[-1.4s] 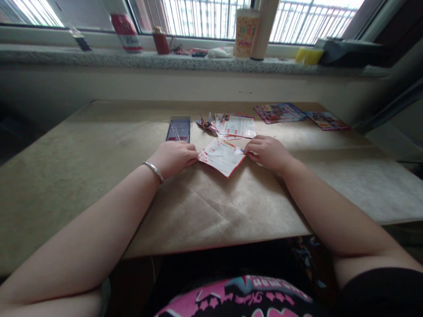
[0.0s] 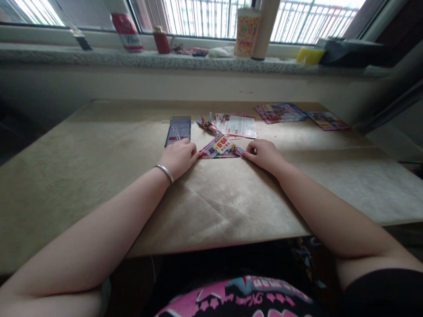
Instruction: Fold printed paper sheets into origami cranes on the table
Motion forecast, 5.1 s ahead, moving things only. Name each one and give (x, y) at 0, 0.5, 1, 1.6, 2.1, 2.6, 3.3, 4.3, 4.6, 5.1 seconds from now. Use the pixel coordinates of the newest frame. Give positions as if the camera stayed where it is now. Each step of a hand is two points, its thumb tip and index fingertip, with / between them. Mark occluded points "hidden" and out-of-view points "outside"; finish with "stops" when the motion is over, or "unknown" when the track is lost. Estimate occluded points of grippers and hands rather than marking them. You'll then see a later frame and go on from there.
left hand: (201, 153)/(193, 157) (205, 158)/(208, 157) (216, 179)/(224, 167) (212, 159)/(210, 165) (210, 160)/(207, 162) (209, 158)/(205, 161) (213, 161)/(218, 158) (215, 162)/(219, 156) (217, 163)/(222, 157) (221, 170)/(222, 157)
right hand: (243, 153)/(249, 156) (240, 163)/(239, 164) (239, 165)/(239, 163) (239, 165)/(239, 165) (237, 163)/(233, 160) (235, 163)/(228, 164) (237, 161)/(230, 161) stops

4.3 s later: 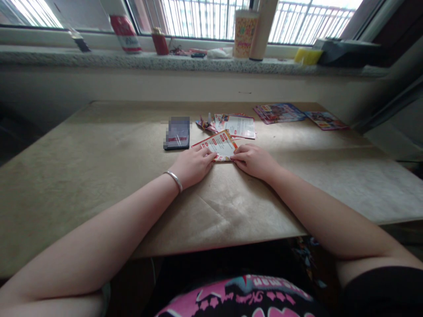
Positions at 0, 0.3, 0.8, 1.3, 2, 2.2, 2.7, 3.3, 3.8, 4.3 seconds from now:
left hand: (214, 163)/(217, 157) (215, 164)/(221, 158) (219, 171)/(221, 157) (222, 170)/(227, 158) (224, 170)/(231, 158) stops
right hand: (234, 161)/(230, 162) (234, 161)/(229, 161) (234, 161)/(229, 161) (237, 160)/(233, 161) (238, 160)/(235, 161) (240, 160)/(235, 162) (244, 160)/(239, 162) (246, 160)/(239, 163) (251, 160)/(244, 163) (257, 160)/(250, 164)

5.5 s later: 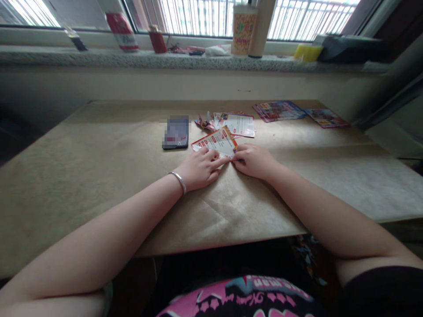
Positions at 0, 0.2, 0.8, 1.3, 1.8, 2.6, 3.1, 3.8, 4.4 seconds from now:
left hand: (221, 171)/(229, 160) (220, 170)/(228, 161) (203, 164)/(214, 163) (200, 163)/(207, 165) (197, 164)/(198, 169) (216, 161)/(215, 157) (218, 159)/(213, 163) (220, 161)/(214, 163) (215, 159)/(211, 160)
right hand: (234, 161)/(233, 164) (235, 161)/(233, 164) (234, 162)/(234, 164) (234, 162)/(235, 165) (235, 162)/(233, 164) (234, 161)/(232, 160) (230, 159)/(229, 160) (236, 160)/(235, 162) (245, 158)/(244, 158)

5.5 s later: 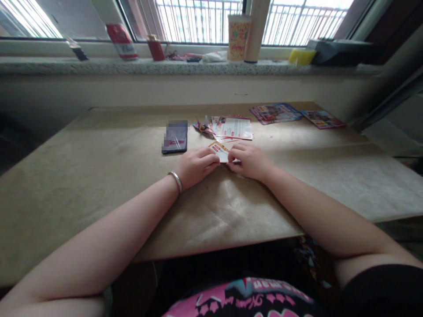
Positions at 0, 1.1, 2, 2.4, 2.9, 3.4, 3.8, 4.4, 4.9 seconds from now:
left hand: (219, 164)/(217, 165) (212, 163)/(208, 165) (212, 166)/(216, 166) (209, 162)/(212, 163) (210, 161)/(209, 155) (218, 173)/(221, 172) (219, 180)/(218, 170) (214, 170)/(219, 169) (212, 170)/(218, 169)
right hand: (229, 163)/(230, 164) (241, 163)/(242, 166) (239, 155)/(234, 157) (241, 152)/(235, 150) (237, 157)/(235, 161) (243, 155)/(232, 149) (238, 162)/(234, 163) (236, 171)/(238, 173) (235, 160)/(235, 163)

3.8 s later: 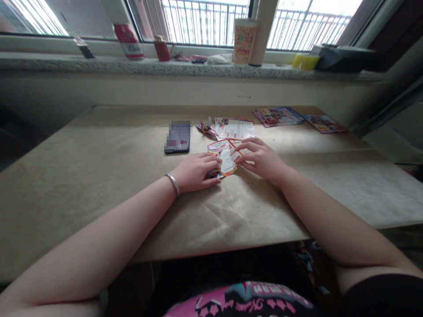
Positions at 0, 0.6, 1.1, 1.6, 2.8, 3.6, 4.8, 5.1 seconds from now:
printed flyer origami sheet: (227, 158) (230, 158) (231, 158) (231, 158) (234, 159) (238, 158) (233, 161) (232, 161)
left hand: (221, 182)/(220, 171) (217, 171)/(221, 170) (214, 171)/(221, 170) (213, 168)/(217, 163) (216, 172)/(227, 167) stops
right hand: (240, 163)/(236, 165) (239, 173)/(240, 175) (237, 162)/(238, 165) (236, 159)/(240, 161) (239, 161)/(239, 161) (243, 159)/(246, 161) (230, 161)/(236, 162) (230, 160)/(236, 162)

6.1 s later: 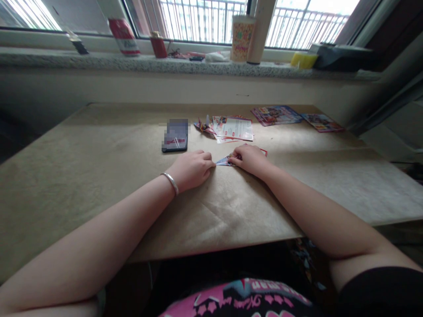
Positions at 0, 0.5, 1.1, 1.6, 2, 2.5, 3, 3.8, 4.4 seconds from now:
printed flyer origami sheet: (229, 160) (229, 160) (230, 159) (231, 157) (228, 152) (229, 152) (227, 151) (233, 152) (229, 151)
left hand: (209, 169)/(213, 169) (208, 166)/(210, 166) (218, 171)/(223, 168) (218, 171)/(223, 168) (217, 170)/(221, 168) (217, 171)/(222, 168) (218, 171)/(223, 169) (216, 170)/(222, 169) (222, 173)/(228, 164)
right hand: (229, 160)/(235, 161) (229, 160)/(234, 162) (231, 160)/(233, 159) (233, 166)/(235, 162) (233, 160)/(232, 160) (234, 160)/(233, 161) (229, 165)/(223, 167) (254, 158)/(251, 159) (236, 162)/(229, 164)

